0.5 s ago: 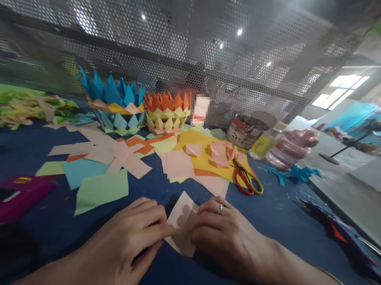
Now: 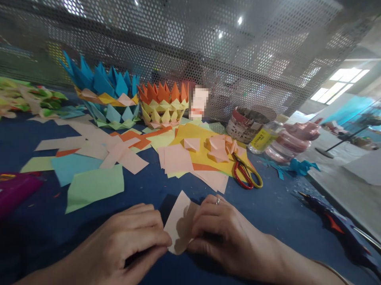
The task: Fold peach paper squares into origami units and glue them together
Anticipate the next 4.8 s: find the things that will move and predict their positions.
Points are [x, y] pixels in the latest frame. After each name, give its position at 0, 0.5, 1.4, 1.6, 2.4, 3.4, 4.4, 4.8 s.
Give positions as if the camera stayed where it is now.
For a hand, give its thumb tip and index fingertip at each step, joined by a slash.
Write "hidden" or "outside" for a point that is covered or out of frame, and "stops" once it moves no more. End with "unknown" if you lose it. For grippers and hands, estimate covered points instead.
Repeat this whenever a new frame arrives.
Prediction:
peach paper square: [182, 222] [178, 226] [178, 231] stops
left hand: [161, 235]/[169, 252] [154, 222]/[165, 247] [174, 232]/[173, 246] [173, 232]/[173, 245] [168, 228]/[174, 239] outside/[175, 264] outside/[176, 261] outside/[176, 261]
right hand: [184, 243]/[192, 247] [184, 246]/[189, 249] [178, 237]/[185, 238] [177, 236]/[185, 238] [176, 236]/[187, 237] [173, 239]/[184, 242] [177, 235]/[185, 239] [178, 245]/[185, 223]

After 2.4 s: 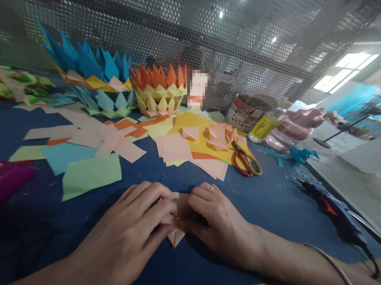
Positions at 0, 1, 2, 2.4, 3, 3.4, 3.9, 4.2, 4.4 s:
left hand: [168, 213]/[174, 223] [156, 265]/[176, 245] [160, 264]/[177, 243] [160, 265]/[177, 243] [158, 253]/[180, 233] [165, 221]/[174, 220] [168, 215]/[165, 228] [168, 219]/[165, 228] [173, 218]/[167, 226]
right hand: [176, 220]/[188, 221] [174, 223]/[184, 225] [178, 219]/[186, 223] [179, 228]/[185, 208] [191, 228]/[184, 242] [188, 249]/[180, 255] [189, 255]/[185, 259] [189, 250]/[182, 257] [188, 252]/[182, 256]

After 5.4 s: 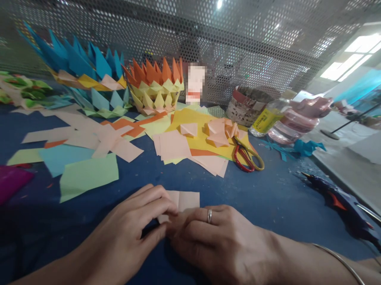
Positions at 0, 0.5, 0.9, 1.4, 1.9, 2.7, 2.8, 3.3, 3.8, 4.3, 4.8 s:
peach paper square: [178, 214] [178, 214] [177, 213] [177, 215] [177, 216] [177, 215] [175, 210] [175, 223] [172, 237] [171, 237] [173, 229]
left hand: [165, 216]/[175, 216] [162, 210]/[178, 212] [156, 254]/[172, 248] [152, 268]/[160, 237] [147, 243]/[162, 229] [141, 237]/[161, 224] [152, 239]/[167, 225] [149, 237]/[171, 219] [150, 216]/[173, 215] unknown
right hand: [184, 257]/[171, 247] [180, 259]/[182, 259] [181, 245]/[184, 260] [181, 251]/[183, 265] [181, 257]/[193, 276] [200, 191]/[190, 200] [198, 195]/[192, 203] [186, 226]/[182, 225] [193, 219]/[182, 224] [192, 229]/[182, 238] [179, 243]/[184, 239]

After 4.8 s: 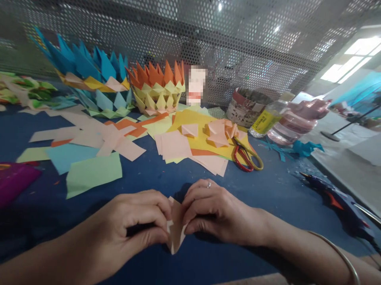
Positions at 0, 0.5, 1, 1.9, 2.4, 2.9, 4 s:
left hand: [172, 231]/[174, 246] [166, 218]/[162, 238] [163, 213]/[163, 233] [161, 219]/[164, 235] unknown
right hand: [181, 237]/[185, 234] [174, 229]/[184, 228] [169, 230]/[179, 226] [169, 229]/[179, 226] [170, 228]/[181, 224] [169, 229]/[183, 223] [171, 226]/[186, 224]

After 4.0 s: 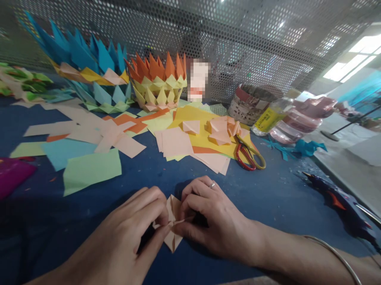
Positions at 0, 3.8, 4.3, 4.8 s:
right hand: [172, 225]/[188, 224] [197, 211]/[180, 199] [179, 219]/[178, 200] [184, 210]/[172, 209]

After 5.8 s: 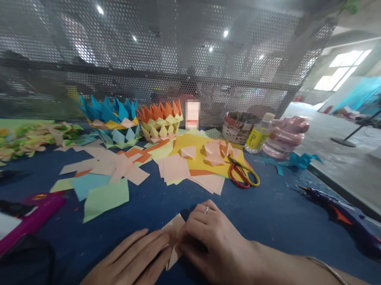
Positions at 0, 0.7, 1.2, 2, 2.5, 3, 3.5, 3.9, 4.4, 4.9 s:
peach paper square: [174, 239] [178, 225] [178, 224] [178, 223] [177, 223] [179, 223] [180, 225] [181, 225] [176, 229] [178, 229]
left hand: [153, 281]/[170, 251] [154, 251]/[173, 241] [151, 250]/[179, 234] [157, 247]/[178, 243] [161, 272]/[177, 243] [161, 253]/[176, 247] [159, 252]/[177, 243] [156, 255]/[177, 242] [155, 257]/[178, 247] [153, 259]/[179, 246]
right hand: [183, 237]/[186, 247] [187, 225]/[179, 236] [188, 226]/[176, 240] [188, 227]/[177, 237] [185, 235]/[186, 242] [191, 226]/[196, 240] [193, 217]/[178, 218] [196, 218]/[191, 220] [181, 235]/[179, 243] [183, 232]/[178, 240]

